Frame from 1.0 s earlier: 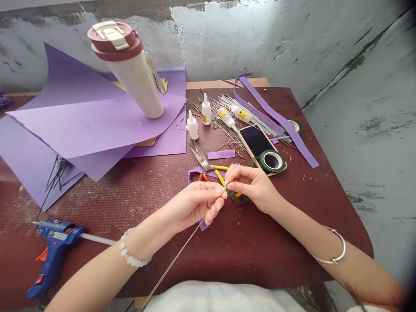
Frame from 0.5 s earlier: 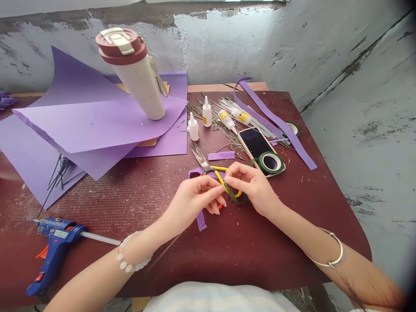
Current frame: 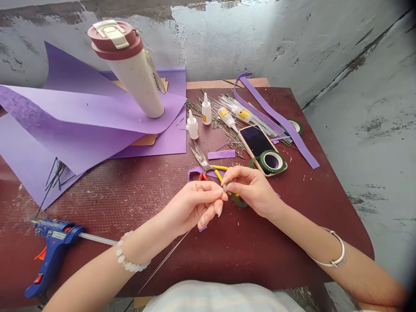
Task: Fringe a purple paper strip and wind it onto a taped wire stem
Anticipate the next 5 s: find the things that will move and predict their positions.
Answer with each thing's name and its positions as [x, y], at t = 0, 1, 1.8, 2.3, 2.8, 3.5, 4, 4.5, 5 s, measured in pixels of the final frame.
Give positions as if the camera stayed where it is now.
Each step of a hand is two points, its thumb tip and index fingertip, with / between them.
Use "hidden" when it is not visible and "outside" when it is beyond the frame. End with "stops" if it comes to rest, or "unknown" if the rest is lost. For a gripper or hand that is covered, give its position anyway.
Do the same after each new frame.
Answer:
thin wire stems: [188, 232] [199, 233] [198, 230] [197, 232] [216, 217] [242, 227] [235, 227] [257, 222] [252, 211]
left hand: [224, 191]/[225, 201] [227, 190]/[227, 199] [227, 189]/[224, 199] [225, 193]/[229, 203] [224, 181]/[226, 190] [223, 181]/[218, 197] [225, 188]/[209, 204] [220, 178]/[208, 193] [217, 177]/[208, 192]
right hand: [225, 187]/[226, 184] [228, 183]/[227, 184] [226, 181]/[228, 183] [228, 184]/[226, 186] [237, 160]/[240, 169] [227, 189]/[240, 192] [217, 201]/[228, 202] [216, 186]/[223, 194] [218, 184]/[222, 193]

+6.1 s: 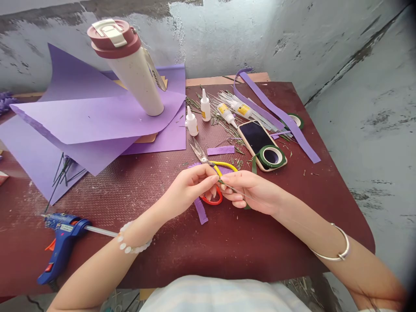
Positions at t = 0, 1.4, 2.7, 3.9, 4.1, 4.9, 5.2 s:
thin wire stems: [250, 202] [256, 206] [258, 200] [263, 199] [264, 196] [263, 205] [265, 198]
left hand: [221, 177]/[216, 188] [224, 181]/[215, 194] [223, 180]/[220, 197] [224, 188]/[220, 195] [222, 188]/[220, 190] [225, 188]/[220, 197] [224, 190]/[222, 193]
right hand: [221, 180]/[224, 190] [220, 181]/[228, 194] [221, 185]/[231, 191] [221, 185]/[231, 196] [221, 186]/[230, 195] [222, 185]/[233, 197] [223, 185]/[235, 195]

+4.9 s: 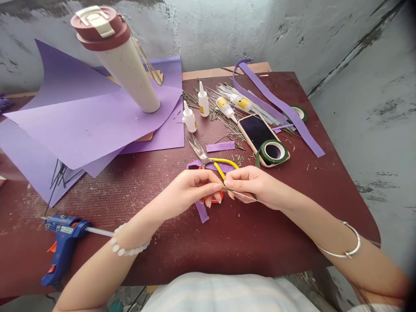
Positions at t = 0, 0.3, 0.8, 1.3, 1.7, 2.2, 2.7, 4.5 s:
thin wire stems: [265, 204] [267, 196] [266, 208] [264, 195] [263, 193] [262, 200] [264, 195] [267, 203]
left hand: [225, 186]/[220, 195] [224, 189]/[222, 191] [224, 180]/[221, 194] [222, 184]/[222, 190] [223, 185]/[223, 185] [223, 182]/[220, 194] [223, 184]/[223, 183] [253, 295]/[250, 288]

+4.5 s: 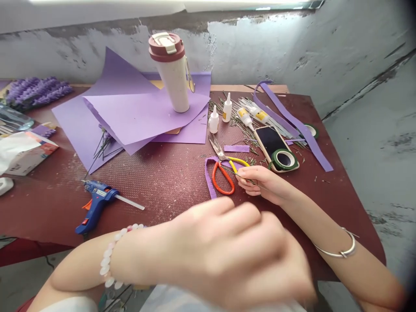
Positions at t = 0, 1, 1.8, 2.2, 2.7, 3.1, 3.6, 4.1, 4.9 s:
thin wire stems: [276, 195] [277, 199] [283, 192] [276, 198] [268, 201] [267, 206] [263, 202] [262, 199] [262, 203]
left hand: [262, 243]/[259, 245] [172, 118]/[169, 119] [300, 300]/[305, 299] [239, 164]/[227, 182] [229, 174]/[221, 185] [232, 167]/[225, 180] [233, 171]/[224, 186] [232, 172]/[225, 185] [232, 177]/[225, 190]
right hand: [237, 176]/[250, 183] [235, 177]/[246, 184] [244, 167]/[253, 177] [240, 173]/[249, 182] [236, 179]/[241, 190] [235, 176]/[241, 186] [231, 176]/[237, 190] [231, 178]/[240, 187] [231, 179]/[237, 191]

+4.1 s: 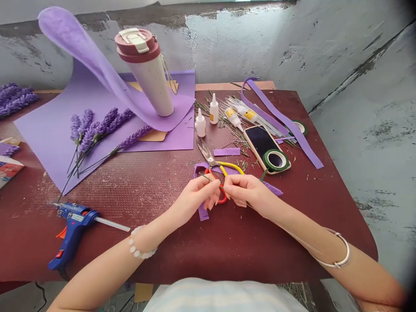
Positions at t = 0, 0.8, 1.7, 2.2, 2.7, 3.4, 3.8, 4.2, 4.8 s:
thin wire stems: [255, 210] [255, 215] [253, 217] [254, 208] [249, 214] [253, 215] [250, 214] [246, 201] [248, 218]
left hand: [222, 182]/[215, 196] [222, 188]/[217, 202] [222, 185]/[219, 203] [221, 182]/[222, 201] [221, 184]/[218, 203] [223, 182]/[217, 204] [220, 185]/[214, 204] [218, 186]/[220, 202] [224, 185]/[214, 208]

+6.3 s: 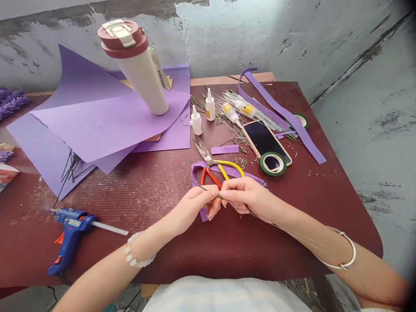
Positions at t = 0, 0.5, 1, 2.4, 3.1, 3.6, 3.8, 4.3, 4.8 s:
thin wire stems: [247, 211] [244, 205] [246, 212] [250, 216] [245, 211] [248, 210] [256, 214] [257, 207] [238, 208]
left hand: [220, 189]/[215, 210] [218, 183]/[220, 203] [222, 188]/[216, 205] [221, 188]/[209, 210] [220, 199]/[205, 208] [218, 187]/[212, 206] [217, 188]/[212, 208] [219, 192]/[216, 206] [218, 191]/[210, 214]
right hand: [218, 194]/[227, 204] [220, 191]/[230, 199] [220, 194]/[227, 202] [218, 199]/[228, 203] [220, 204]/[230, 207] [221, 200]/[231, 204] [220, 202]/[226, 207] [223, 198]/[235, 203] [219, 199]/[227, 206]

